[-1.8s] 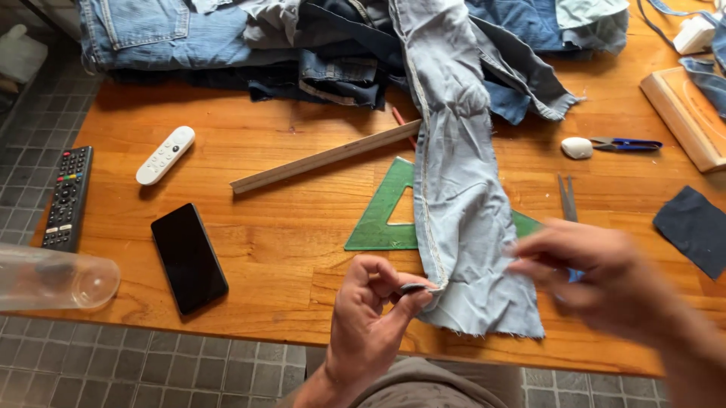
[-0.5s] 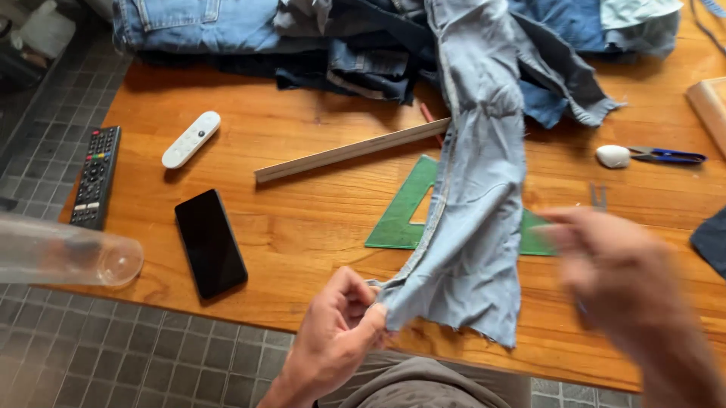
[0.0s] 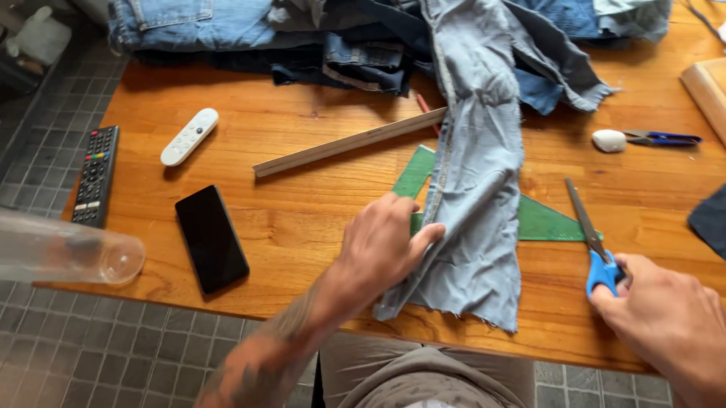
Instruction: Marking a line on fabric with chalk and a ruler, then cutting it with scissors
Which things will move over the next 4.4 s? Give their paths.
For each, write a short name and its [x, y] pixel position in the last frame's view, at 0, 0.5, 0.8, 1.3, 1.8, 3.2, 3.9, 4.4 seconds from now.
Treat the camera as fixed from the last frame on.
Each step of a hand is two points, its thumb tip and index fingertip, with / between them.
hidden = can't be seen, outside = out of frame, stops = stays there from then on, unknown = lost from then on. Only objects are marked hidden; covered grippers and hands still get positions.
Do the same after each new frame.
light blue denim strip: [479, 159] [475, 156] [475, 154] [475, 163] [480, 166] [499, 191] stops
blue-handled scissors: [597, 249] [516, 255] [472, 246] [531, 254] [509, 289] hidden [469, 383] [466, 384]
left hand: [444, 229]/[416, 212] [415, 242]/[401, 216] [402, 262]/[384, 260] [410, 296]/[399, 293] [415, 289]/[402, 277] [469, 348]/[445, 269] [456, 353]/[432, 283] [456, 359]/[433, 294]
right hand: [603, 291]/[606, 285] [531, 283]/[522, 257] [493, 267]/[493, 236] [575, 283]/[558, 243] [528, 311]/[517, 271] unknown

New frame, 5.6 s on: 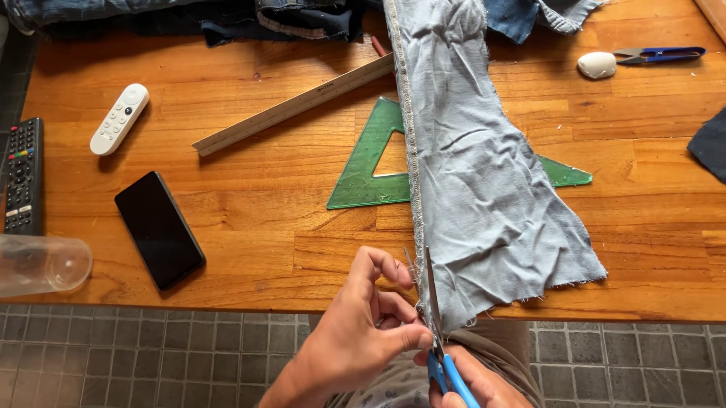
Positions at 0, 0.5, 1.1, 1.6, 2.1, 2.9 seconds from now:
light blue denim strip: [463, 142] [465, 144] [467, 140] [471, 145] [474, 147] [476, 152]
blue-handled scissors: [438, 346] [442, 347] [445, 348] [439, 355] [440, 358] [430, 360]
left hand: [431, 335]/[402, 286] [430, 340]/[425, 288] [439, 329]/[426, 290] [439, 338]/[440, 354] [442, 344]/[432, 366] [437, 343]/[417, 362]
right hand: [445, 394]/[417, 360] [451, 400]/[417, 360] [447, 377]/[419, 353] [433, 398]/[422, 354] outside/[415, 379] [433, 407]/[411, 384]

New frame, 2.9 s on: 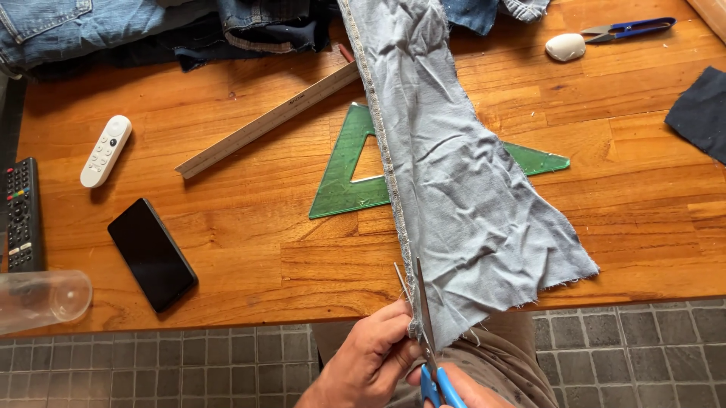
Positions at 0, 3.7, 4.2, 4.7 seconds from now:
light blue denim strip: [445, 147] [429, 154] [439, 158] [441, 152]
blue-handled scissors: [430, 357] [429, 318] [427, 306] [425, 285]
left hand: [423, 341]/[406, 361] [429, 371]/[430, 375] [425, 367]/[427, 378] [411, 370]/[406, 382]
right hand: [434, 404]/[415, 382] [434, 356]/[412, 344] [435, 348]/[412, 331] [433, 332]/[411, 312]

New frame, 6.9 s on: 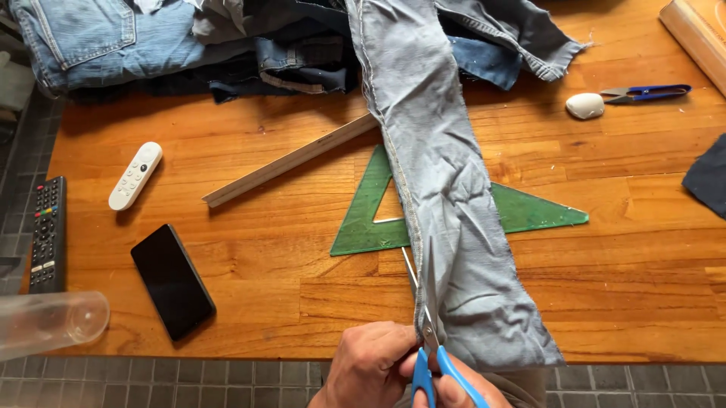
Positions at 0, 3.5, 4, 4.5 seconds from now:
blue-handled scissors: [430, 338] [420, 325] [425, 322] [415, 330]
right hand: [444, 377]/[405, 368] [439, 361]/[398, 357] [450, 361]/[396, 354] [438, 373]/[394, 363]

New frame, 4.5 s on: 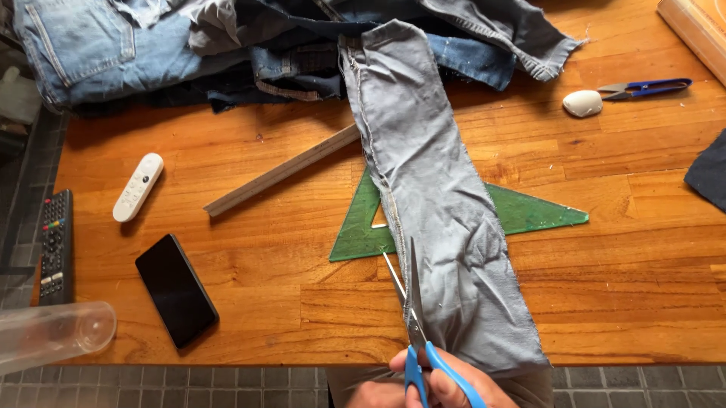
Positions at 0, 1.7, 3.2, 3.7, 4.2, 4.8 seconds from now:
light blue denim strip: [439, 206] [439, 219] [431, 223] [433, 230] [429, 232] [418, 244]
blue-handled scissors: [415, 334] [433, 352] hidden [439, 348] [441, 345] [443, 342]
left hand: [419, 401]/outside [416, 326]/[407, 331] [415, 348]/[410, 357] [419, 363]/[404, 368] [413, 376]/[408, 374] [403, 383]/[390, 384]
right hand: [438, 378]/[396, 367] [442, 396]/[414, 378] unknown

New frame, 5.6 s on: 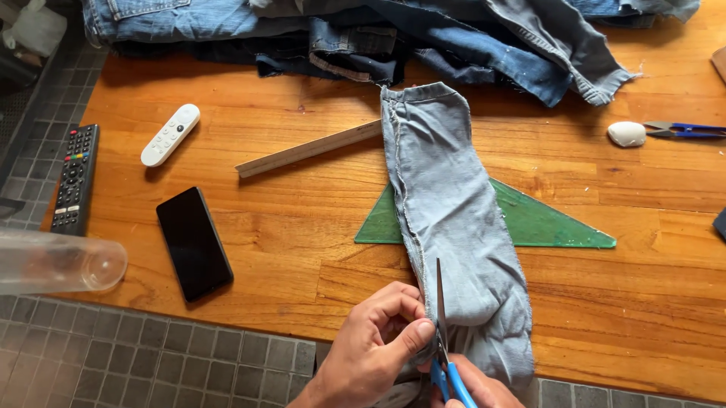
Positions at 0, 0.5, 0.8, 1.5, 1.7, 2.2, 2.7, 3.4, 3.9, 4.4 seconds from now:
light blue denim strip: [457, 240] [457, 245] [458, 247] [460, 253] [459, 252] [457, 255] [450, 257] [454, 262] stops
left hand: [432, 324]/[425, 335] [433, 326]/[423, 330] [431, 323]/[424, 332] [428, 345]/[421, 349] [427, 348]/[418, 352] [425, 361]/[421, 365] [429, 353]/[409, 351] [428, 324]/[421, 331] [422, 324]/[418, 338] [424, 336]/[418, 347]
right hand: [446, 397]/[421, 367] [443, 397]/[421, 368] [445, 397]/[420, 362] [440, 400]/[418, 379] [438, 397]/[417, 379] [433, 397]/[424, 388] [440, 402]/[425, 378] stops

